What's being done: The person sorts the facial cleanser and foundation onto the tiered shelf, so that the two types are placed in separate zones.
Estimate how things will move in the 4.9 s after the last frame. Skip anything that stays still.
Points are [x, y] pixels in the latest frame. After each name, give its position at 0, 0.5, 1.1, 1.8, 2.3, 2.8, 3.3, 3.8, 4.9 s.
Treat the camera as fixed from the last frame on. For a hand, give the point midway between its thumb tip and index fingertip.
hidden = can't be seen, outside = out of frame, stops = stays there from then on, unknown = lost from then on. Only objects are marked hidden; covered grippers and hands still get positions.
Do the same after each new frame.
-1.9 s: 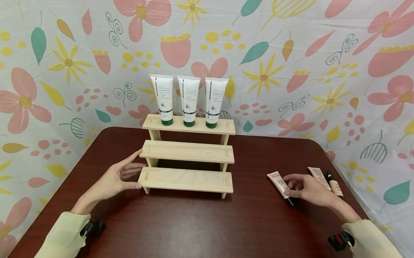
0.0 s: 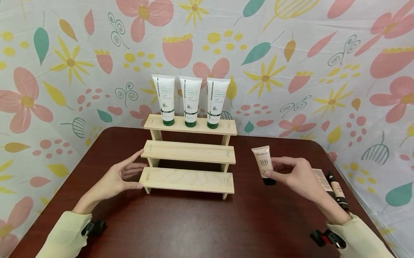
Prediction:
beige BB cream tube with black cap: [265, 165] [246, 158] [216, 153] [179, 144] [170, 137] [166, 136] [163, 136] stops
right hand: [272, 169] [253, 161] [221, 156] [185, 145] [175, 139] [172, 137] [169, 139] [169, 140] [194, 147]

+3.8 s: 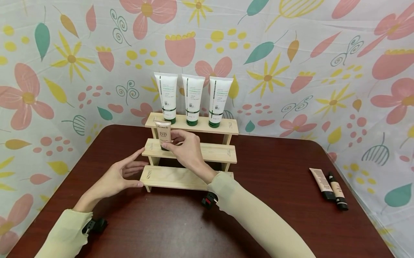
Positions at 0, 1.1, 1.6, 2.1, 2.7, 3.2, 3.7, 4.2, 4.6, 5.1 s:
right hand: [171, 139] [196, 146] [231, 155] [264, 162] [291, 168] [308, 171] [324, 178] [329, 178] stops

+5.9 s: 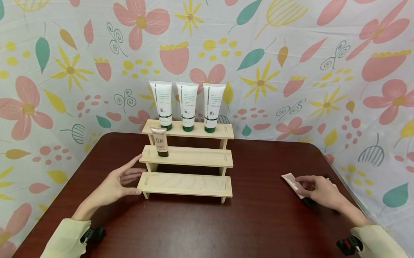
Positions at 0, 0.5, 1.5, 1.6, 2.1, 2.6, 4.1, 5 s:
beige foundation tube with small print: [297, 188] [293, 189] [282, 194] [281, 194] [268, 191] [255, 177] [192, 144] [185, 143]
right hand: [302, 185] [300, 187] [290, 192] [288, 193] [277, 191] [264, 178] [200, 144] [192, 143]

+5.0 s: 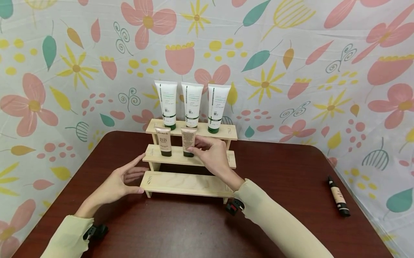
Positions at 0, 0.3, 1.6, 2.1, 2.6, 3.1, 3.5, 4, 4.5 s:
slim black and beige foundation tube: [338, 196] [338, 196] [338, 196] [338, 196] [338, 196] [339, 196] [334, 195] [316, 194] [301, 194]
right hand: [196, 143] [196, 143] [257, 164] [290, 174] [328, 183] [345, 193] [340, 193] [322, 192] [309, 191]

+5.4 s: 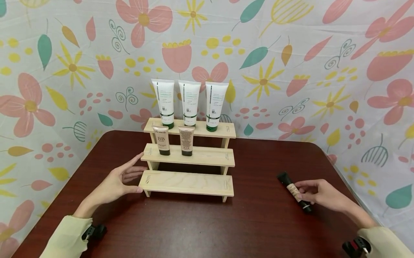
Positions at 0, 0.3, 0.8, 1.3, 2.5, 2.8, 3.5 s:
slim black and beige foundation tube: [294, 192] [293, 192] [288, 190] [277, 176] [242, 146] [230, 143] [208, 139]
right hand: [303, 190] [300, 193] [296, 191] [285, 179] [248, 151] [236, 147] [214, 143]

